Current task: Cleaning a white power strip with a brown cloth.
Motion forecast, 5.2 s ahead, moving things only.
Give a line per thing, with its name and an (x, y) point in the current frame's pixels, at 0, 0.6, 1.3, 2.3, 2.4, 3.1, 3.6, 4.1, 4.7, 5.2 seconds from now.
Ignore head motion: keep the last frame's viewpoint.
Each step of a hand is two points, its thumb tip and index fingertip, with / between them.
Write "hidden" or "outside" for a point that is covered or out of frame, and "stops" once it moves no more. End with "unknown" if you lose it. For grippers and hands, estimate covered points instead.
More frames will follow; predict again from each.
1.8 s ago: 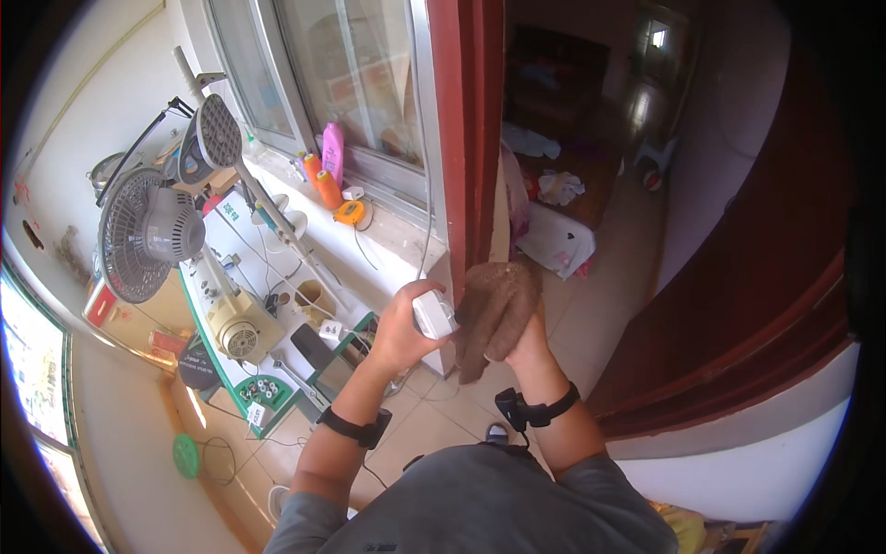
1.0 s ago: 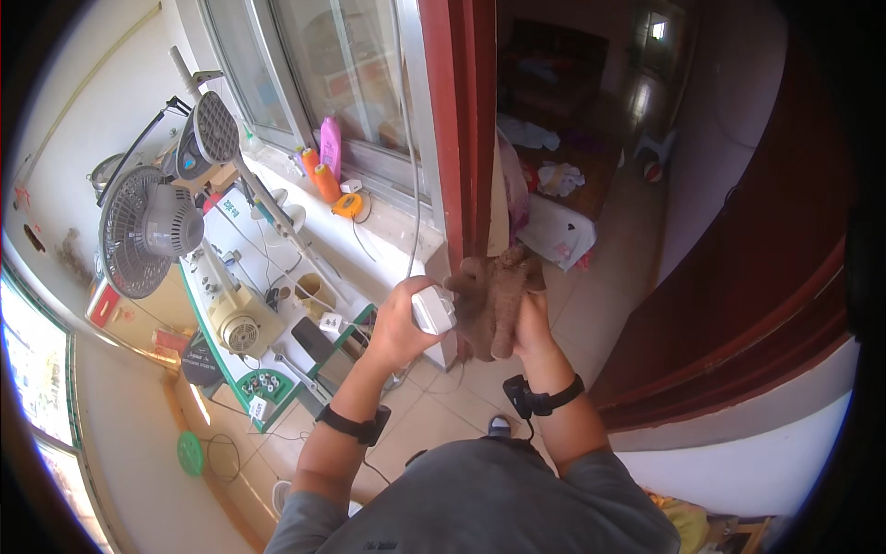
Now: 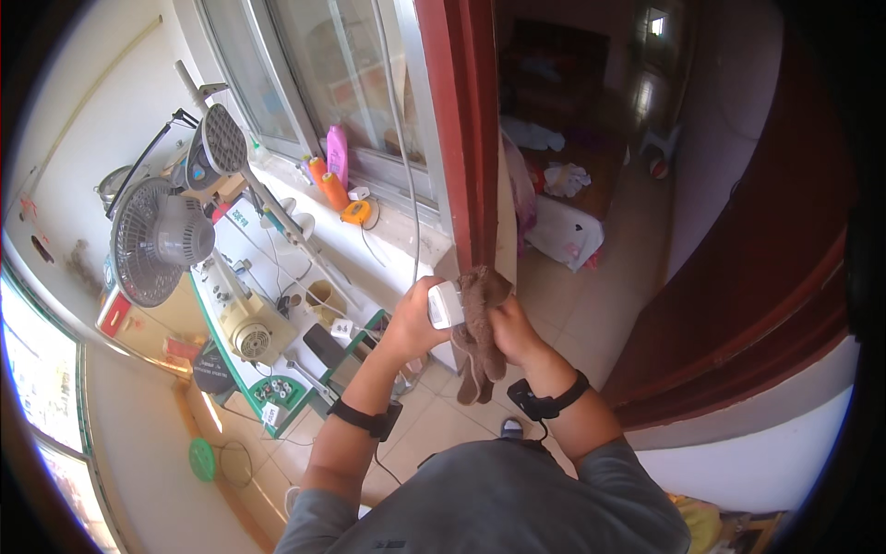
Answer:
white power strip: (446, 305) (453, 305) (434, 310) (431, 321) (430, 322) (431, 297) (428, 296) (426, 300) (425, 318) (416, 317)
brown cloth: (480, 321) (485, 320) (474, 333) (469, 337) (470, 340) (468, 318) (468, 318) (469, 320) (462, 310) (447, 317)
left hand: (460, 326)/(440, 282) (460, 327)/(451, 284) (451, 325)/(434, 289) (444, 336)/(429, 299) (443, 336)/(426, 298) (462, 320)/(436, 277) (459, 319)/(430, 276) (456, 318)/(428, 277) (442, 327)/(429, 286) (412, 319)/(418, 287)
right hand: (475, 303)/(467, 282) (481, 294)/(472, 279) (482, 293)/(459, 290) (471, 300)/(450, 299) (471, 302)/(451, 300) (463, 310)/(456, 293) (458, 315)/(452, 296) (457, 320)/(453, 293) (452, 309)/(444, 283) (434, 306)/(424, 286)

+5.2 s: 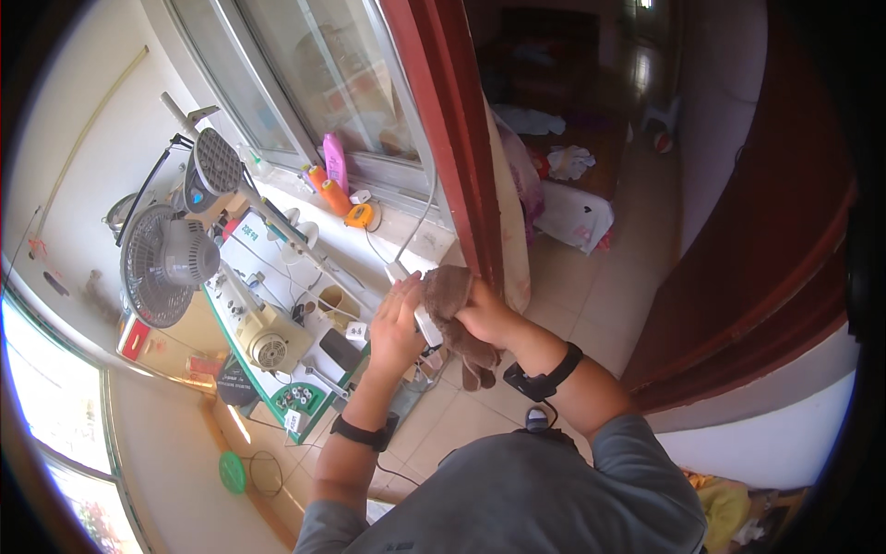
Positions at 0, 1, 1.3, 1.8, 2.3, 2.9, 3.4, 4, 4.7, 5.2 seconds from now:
white power strip: (421, 314) (424, 312) (420, 305) (427, 304) (427, 308) (401, 306) (403, 317) (428, 325) (431, 298) (434, 283)
brown cloth: (450, 312) (454, 308) (449, 309) (454, 305) (467, 318) (469, 323) (458, 345) (456, 318) (453, 339) (449, 329)
left hand: (418, 317)/(420, 284) (442, 310)/(428, 279) (430, 305)/(420, 276) (442, 308)/(431, 279) (440, 315)/(429, 282) (421, 315)/(391, 288) (407, 335)/(381, 303) (399, 330)/(437, 329) (412, 318)/(439, 309) (410, 305)/(432, 298)
right hand: (436, 302)/(424, 283) (444, 302)/(432, 282) (437, 302)/(432, 278) (444, 308)/(439, 280) (458, 302)/(446, 286) (468, 286)/(459, 279) (462, 301)/(440, 304) (448, 291)/(447, 287) (439, 339)/(443, 313) (440, 326)/(443, 299)

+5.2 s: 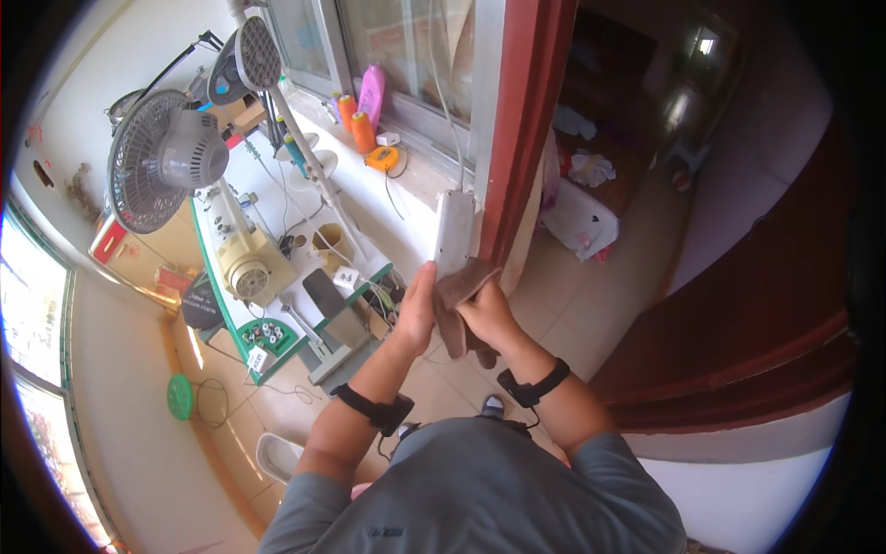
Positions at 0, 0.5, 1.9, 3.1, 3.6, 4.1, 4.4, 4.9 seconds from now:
brown cloth: (457, 301) (467, 298) (462, 306) (482, 304) (463, 315) (476, 320) (479, 324) (486, 324)
left hand: (424, 266)/(443, 264) (431, 254)/(452, 252) (426, 263)/(451, 269) (427, 261)/(457, 269) (432, 263)/(451, 264) (435, 261)/(449, 263) (450, 268)/(455, 269) (444, 260)/(457, 260)
right hand: (449, 295)/(457, 268) (454, 291)/(454, 263) (449, 315)/(460, 269) (469, 313)/(468, 271) (460, 309)/(465, 277) (467, 312)/(471, 281) (468, 319)/(475, 283) (473, 323)/(479, 284)

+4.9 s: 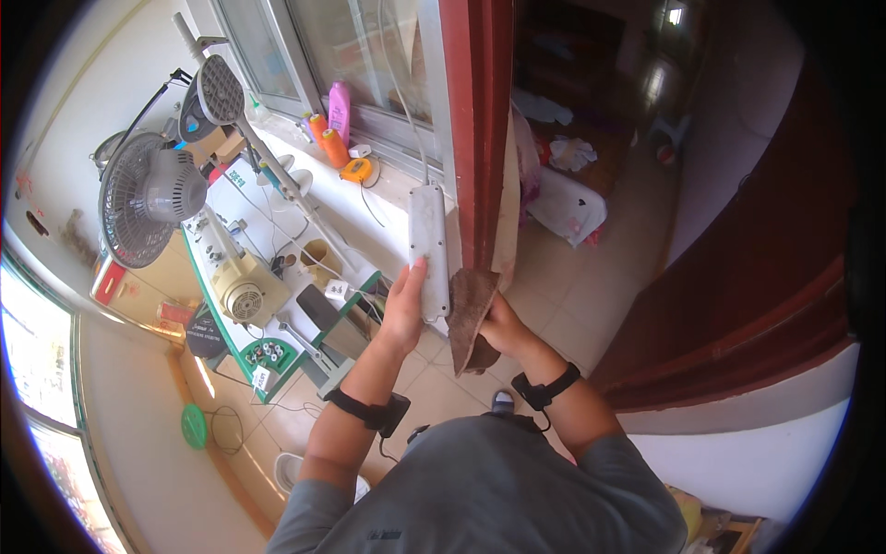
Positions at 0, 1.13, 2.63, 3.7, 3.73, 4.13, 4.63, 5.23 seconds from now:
white power strip: (429, 253) (431, 255) (448, 260) (453, 285) (450, 287) (438, 291) (439, 262) (399, 186)
brown cloth: (471, 317) (469, 319) (470, 280) (475, 299) (471, 298) (502, 322) (534, 330) (515, 316)
left hand: (419, 260)/(435, 259) (425, 270)/(432, 267) (445, 306)/(425, 268) (444, 326)/(433, 292) (445, 327)/(432, 294) (449, 318)/(446, 311) (453, 290)/(437, 272) (415, 185)/(385, 193)
right hand: (457, 318)/(459, 279) (458, 312)/(458, 282) (468, 256)/(469, 235) (480, 263)/(478, 254) (481, 265)/(480, 255) (519, 286)/(506, 283) (544, 299)/(533, 299) (523, 286)/(514, 282)

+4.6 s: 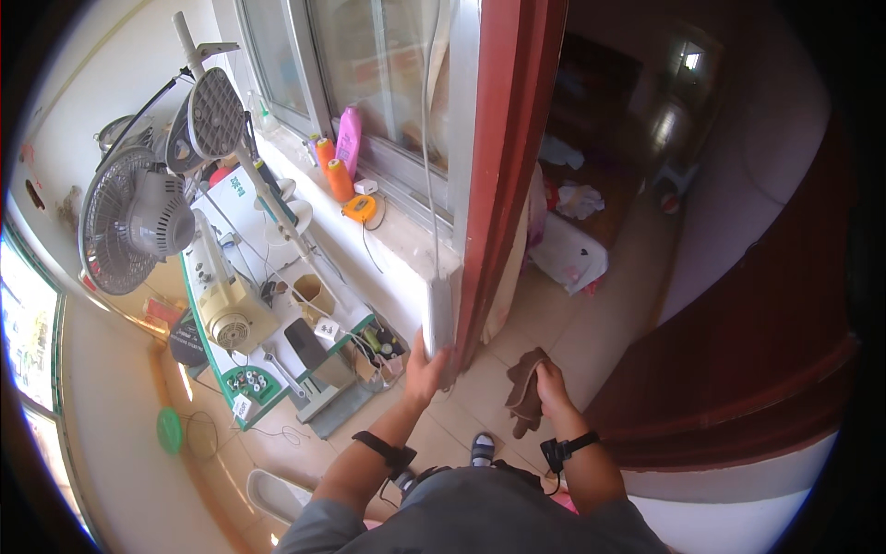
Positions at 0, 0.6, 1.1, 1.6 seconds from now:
white power strip: (438, 321) (404, 235) (436, 255) (433, 255)
brown cloth: (525, 391) (508, 377) (515, 374) (461, 387)
left hand: (448, 350)/(433, 327) (420, 234)/(388, 237) (417, 241)/(397, 239) (342, 391)/(361, 391)
right hand: (539, 361)/(528, 359) (520, 349)/(511, 343) (530, 344)/(519, 341) (467, 351)/(444, 353)

